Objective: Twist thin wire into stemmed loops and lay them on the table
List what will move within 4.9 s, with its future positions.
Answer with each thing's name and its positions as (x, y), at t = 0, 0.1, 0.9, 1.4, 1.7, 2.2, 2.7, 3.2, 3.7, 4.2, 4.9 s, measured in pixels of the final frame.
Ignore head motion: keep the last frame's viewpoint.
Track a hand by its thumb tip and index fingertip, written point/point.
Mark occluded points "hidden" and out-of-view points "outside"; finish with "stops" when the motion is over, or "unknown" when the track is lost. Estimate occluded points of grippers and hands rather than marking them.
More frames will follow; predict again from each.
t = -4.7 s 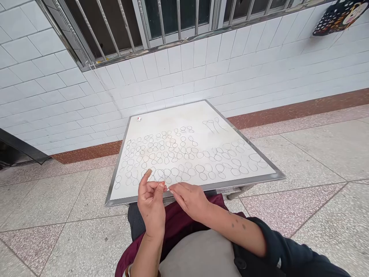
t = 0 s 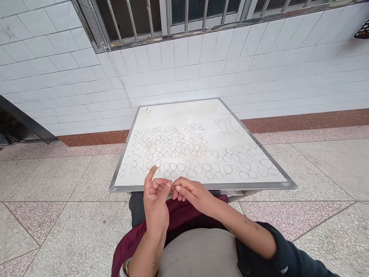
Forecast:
thin wire loop: (172, 187) (173, 186) (172, 190) (172, 190) (174, 191) (171, 186) (167, 189) (160, 189) (161, 184) (162, 181) (163, 180)
left hand: (169, 182)/(155, 167) (169, 182)/(155, 167) (167, 184)/(155, 170) (167, 183)/(157, 169) (168, 183)/(159, 170) (167, 183)/(158, 170) (164, 182)/(152, 170) (151, 179)/(139, 169) (157, 178)/(142, 167) (159, 176)/(145, 167) (160, 174)/(144, 166)
right hand: (176, 187)/(173, 194) (177, 187)/(173, 194) (175, 190)/(172, 200) (173, 192)/(170, 202) (175, 188)/(169, 198) (170, 188)/(171, 196) (167, 192)/(170, 199) (173, 198)/(174, 207) (169, 190)/(164, 188) (169, 184)/(164, 186) (170, 182)/(165, 185)

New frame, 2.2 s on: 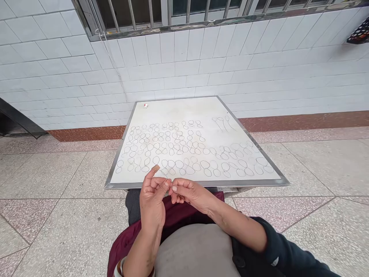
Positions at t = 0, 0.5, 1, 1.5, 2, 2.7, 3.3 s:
thin wire loop: (172, 184) (167, 187) (160, 187) (161, 182) (162, 179) (163, 178) (155, 183)
left hand: (168, 180)/(158, 167) (164, 180)/(151, 168) (151, 177)/(138, 166) (158, 176)/(141, 164) (160, 173)/(144, 164) (160, 172)/(144, 163) (144, 173)/(126, 163)
right hand: (171, 186)/(171, 194) (167, 189)/(170, 196) (173, 196)/(174, 204) (169, 188)/(164, 185) (169, 181)/(164, 184) (170, 180)/(165, 183) (184, 191)/(177, 193)

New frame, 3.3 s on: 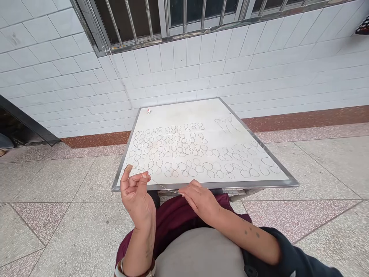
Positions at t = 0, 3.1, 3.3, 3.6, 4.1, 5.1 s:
thin wire loop: (157, 184) hidden hidden hidden hidden (214, 125)
thin wire loop: (201, 125) (205, 125) (203, 126) (201, 129) (195, 136) (175, 173)
right hand: (186, 192)/(179, 194) (203, 128)/(205, 127) (202, 127)/(204, 126) unknown

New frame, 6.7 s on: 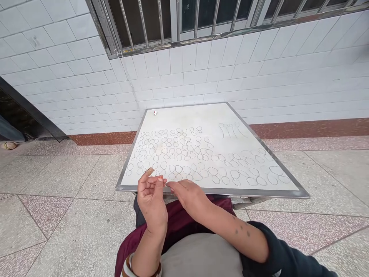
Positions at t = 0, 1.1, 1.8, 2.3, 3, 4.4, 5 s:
thin wire loop: (165, 182) (163, 183) (162, 184) (161, 186) (173, 184) (174, 186) (174, 183)
left hand: (161, 177)/(151, 170) (159, 176)/(150, 169) (158, 176)/(147, 169) (157, 176)/(146, 168) (170, 181)/(157, 170) (173, 181)/(167, 172) (173, 179)/(171, 175)
right hand: (174, 188)/(168, 188) (173, 192)/(163, 188) (176, 198)/(164, 189) (177, 198)/(168, 197) (176, 188)/(172, 185) (180, 188)/(177, 191) (183, 186)/(181, 192)

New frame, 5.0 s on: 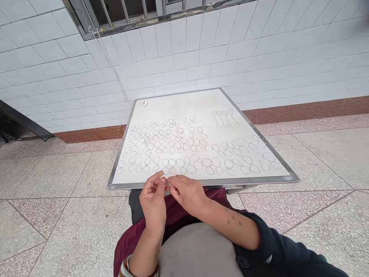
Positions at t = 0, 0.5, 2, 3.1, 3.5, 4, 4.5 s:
thin wire loop: (166, 181) (167, 181) (167, 195) (178, 239) (180, 218) (198, 196) (203, 188)
left hand: (164, 178)/(162, 173) (164, 178)/(162, 173) (163, 187)/(161, 181) (180, 198)/(163, 161) (181, 203)/(172, 176) (184, 200)/(177, 178) (192, 201)/(182, 178)
right hand: (175, 183)/(173, 190) (176, 184)/(171, 187) (181, 195)/(172, 195) (173, 208)/(175, 195) (185, 191)/(186, 183) (197, 174)/(197, 174) (202, 167)/(203, 168)

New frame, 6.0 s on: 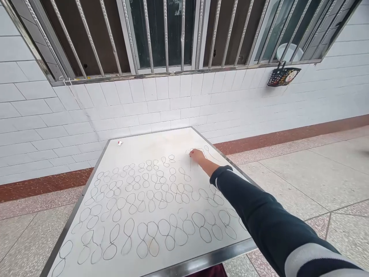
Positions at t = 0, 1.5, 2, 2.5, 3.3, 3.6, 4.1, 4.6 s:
thin wire loop: (184, 174) (189, 173) (188, 173) (189, 175) outside outside outside outside
right hand: (188, 154)/(190, 153) (187, 175)/(188, 172) (187, 176)/(189, 173) (183, 177)/(184, 173) outside outside outside outside

